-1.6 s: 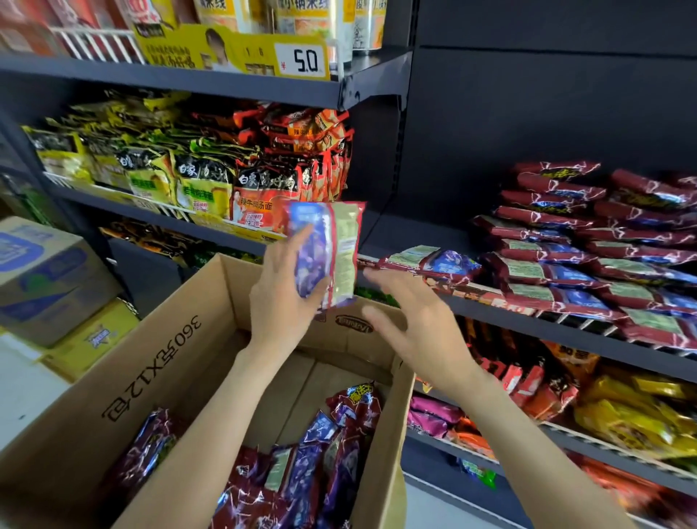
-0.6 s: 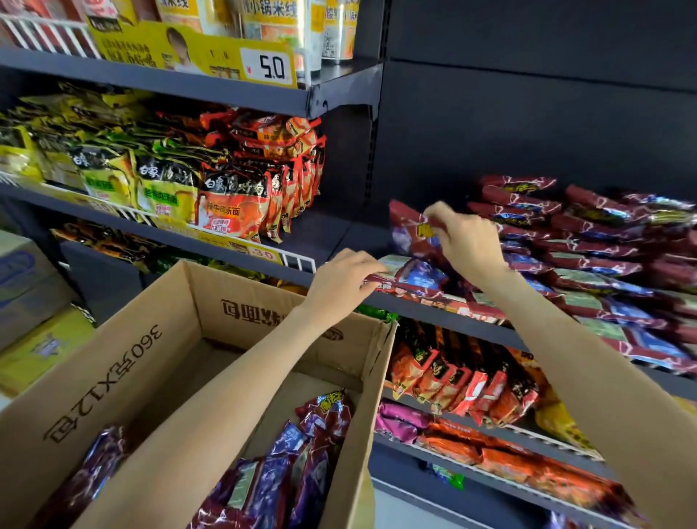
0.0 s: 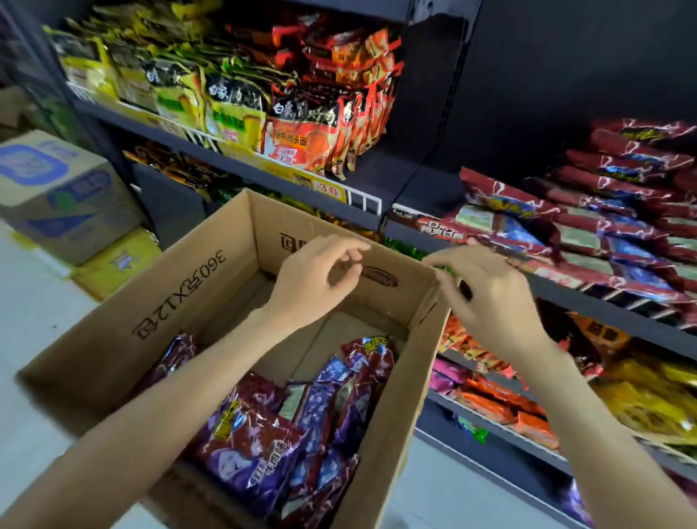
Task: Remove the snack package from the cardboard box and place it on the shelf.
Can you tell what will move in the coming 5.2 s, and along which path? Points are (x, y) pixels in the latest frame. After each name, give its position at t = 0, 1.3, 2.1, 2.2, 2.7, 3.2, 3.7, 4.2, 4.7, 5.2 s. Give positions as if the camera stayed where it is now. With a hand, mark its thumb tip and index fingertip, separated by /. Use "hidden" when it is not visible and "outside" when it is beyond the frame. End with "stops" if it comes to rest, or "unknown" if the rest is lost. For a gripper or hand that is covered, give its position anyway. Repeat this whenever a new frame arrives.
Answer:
maroon and purple snack packet: hidden (274, 376) (580, 97) (578, 101) (514, 180) (522, 186) stops
maroon and purple snack packet: (248, 447) (208, 372) (375, 186) (409, 181) (548, 93) (547, 154) (535, 163) (512, 167) stops
left hand: (360, 264)/(367, 246) (217, 358)/(224, 333) (363, 171)/(323, 141) (399, 164)/(364, 124) (519, 108)/(517, 82) (552, 157)/(548, 149) (533, 164)/(544, 147) (341, 243)/(338, 252) (200, 371)/(211, 342) unknown
right hand: (442, 268)/(429, 258) (279, 360)/(290, 352) (653, 94)/(678, 103) (622, 98)/(640, 98) (536, 195)/(526, 178) (560, 194)/(534, 183) (572, 170)/(565, 165) (384, 260)/(381, 259) (261, 340)/(256, 329) (262, 406)/(252, 364)

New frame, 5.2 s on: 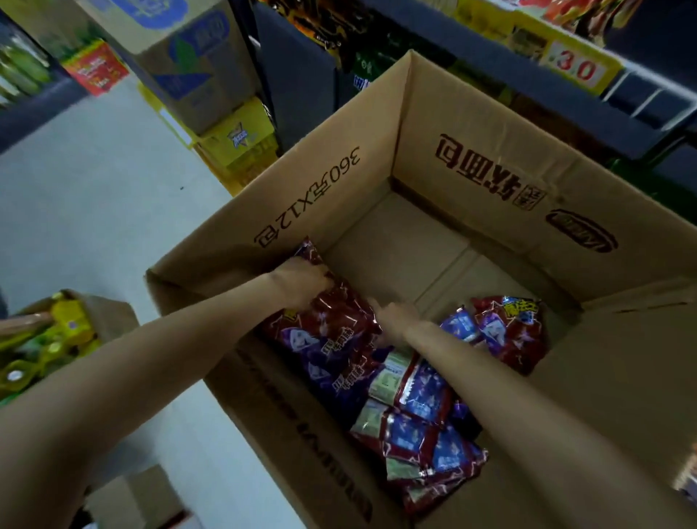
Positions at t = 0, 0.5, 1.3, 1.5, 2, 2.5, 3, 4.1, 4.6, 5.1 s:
maroon and purple snack packet: hidden (389, 275) outside hidden hidden outside outside hidden hidden hidden
maroon and purple snack packet: (323, 316) (323, 310) (547, 177) outside hidden hidden hidden outside hidden hidden
right hand: (373, 340)/(368, 291) (413, 269)/(413, 260) outside unknown

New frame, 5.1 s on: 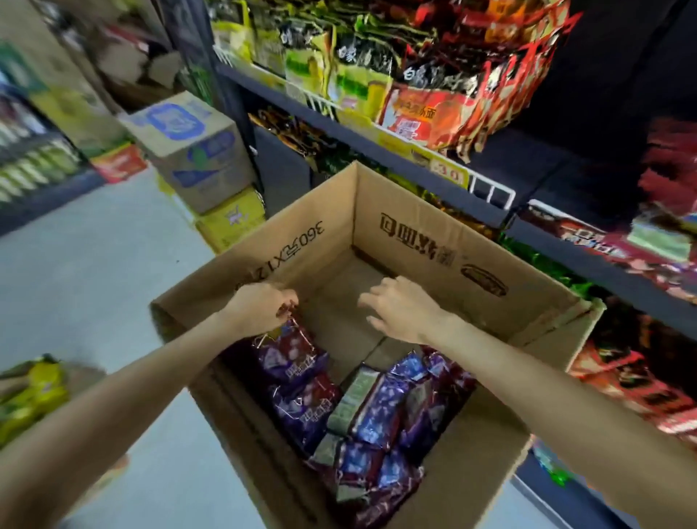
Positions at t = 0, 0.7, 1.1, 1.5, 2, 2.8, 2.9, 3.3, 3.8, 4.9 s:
maroon and purple snack packet: (289, 351) (286, 342) (321, 338) (384, 295) (664, 328) hidden outside outside outside outside
maroon and purple snack packet: hidden hidden (304, 296) (317, 280) (491, 240) outside outside outside outside outside
left hand: (292, 309)/(300, 298) (269, 317)/(285, 292) (287, 305)/(308, 285) (296, 270)/(320, 250) (454, 240)/(473, 177) outside outside outside outside outside
right hand: (365, 314)/(360, 298) (289, 334)/(296, 303) (326, 319)/(323, 302) (402, 280)/(403, 265) outside unknown

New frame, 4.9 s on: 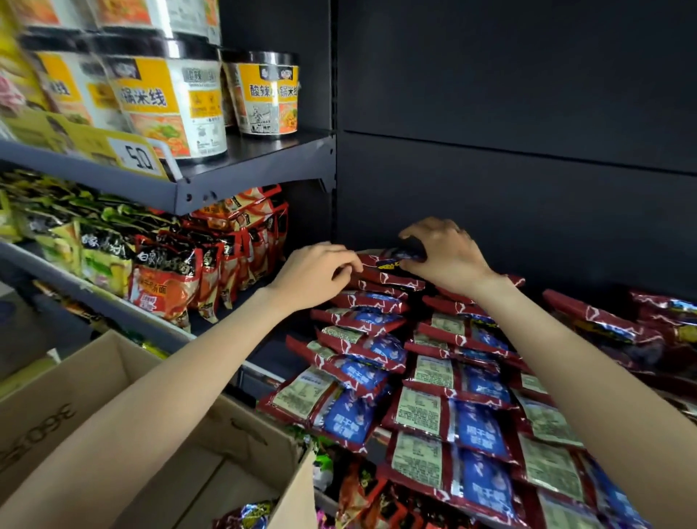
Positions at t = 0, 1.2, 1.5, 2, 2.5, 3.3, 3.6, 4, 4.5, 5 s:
maroon and purple snack packet: outside outside outside outside outside (29, 452) (174, 327) (257, 334) (230, 369) (230, 369)
maroon and purple snack packet: outside outside outside outside outside (133, 509) (199, 497) (258, 470) (229, 334) (241, 317)
left hand: (350, 263)/(362, 266) outside outside outside outside (15, 448)/(7, 404) (158, 336)/(166, 303) (246, 327)/(263, 317) (190, 360)/(189, 304) (221, 310)/(234, 293)
right hand: (401, 260)/(401, 233) outside outside outside outside/(135, 517) (172, 454)/(189, 397) (241, 448)/(253, 393) (305, 425)/(319, 374) (275, 289)/(278, 282) (265, 311)/(258, 292)

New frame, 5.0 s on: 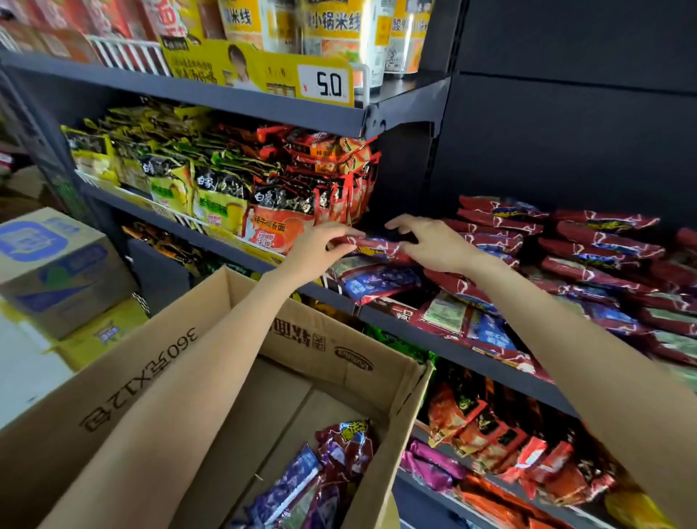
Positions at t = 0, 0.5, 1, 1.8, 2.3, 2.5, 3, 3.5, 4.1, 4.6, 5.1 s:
maroon and purple snack packet: (374, 249) (382, 267) stops
maroon and purple snack packet: hidden hidden (308, 510) (311, 467) (299, 413) (305, 389) (411, 204) (378, 244) (396, 247) stops
maroon and purple snack packet: outside outside outside outside (215, 464) (216, 431) (235, 282) (310, 214) (401, 228) stops
left hand: (354, 243)/(362, 229) (332, 270)/(338, 240) (231, 483)/(233, 465) (236, 497)/(239, 466) (210, 447)/(211, 430) (200, 408)/(198, 390) (220, 293)/(207, 279) (291, 219)/(284, 196) (400, 242)/(397, 230) (298, 342)/(300, 335) (262, 438)/(266, 406)
right hand: (399, 243)/(386, 227) (391, 273)/(366, 257) (285, 431)/(272, 429) (293, 427)/(292, 425) (302, 395)/(302, 384) (320, 353)/(325, 347) (457, 177)/(464, 176) (399, 248)/(394, 231) (415, 251)/(420, 271) (335, 334)/(326, 324) (301, 415)/(308, 400)

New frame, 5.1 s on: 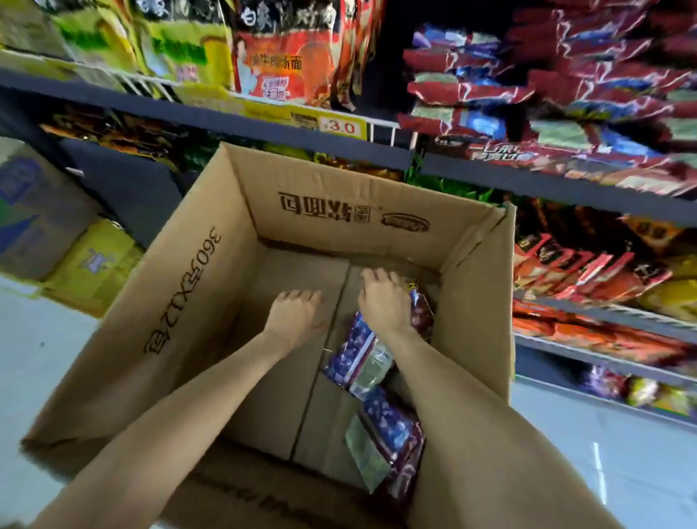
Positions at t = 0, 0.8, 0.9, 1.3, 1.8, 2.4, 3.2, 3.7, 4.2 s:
maroon and purple snack packet: (359, 358) (329, 338) (318, 338) (305, 337) (283, 258) outside (500, 11) outside outside
maroon and purple snack packet: (417, 314) (368, 320) (366, 319) (371, 337) (376, 252) outside outside outside outside
left hand: (331, 318)/(322, 290) (321, 350)/(323, 291) (311, 351)/(312, 290) (314, 340)/(309, 289) (292, 256)/(265, 187) (414, 13)/outside (449, 22)/outside outside outside
right hand: (366, 288)/(366, 275) (357, 306)/(364, 278) (356, 314)/(360, 276) (367, 324)/(380, 300) (388, 242)/(402, 211) outside outside outside outside

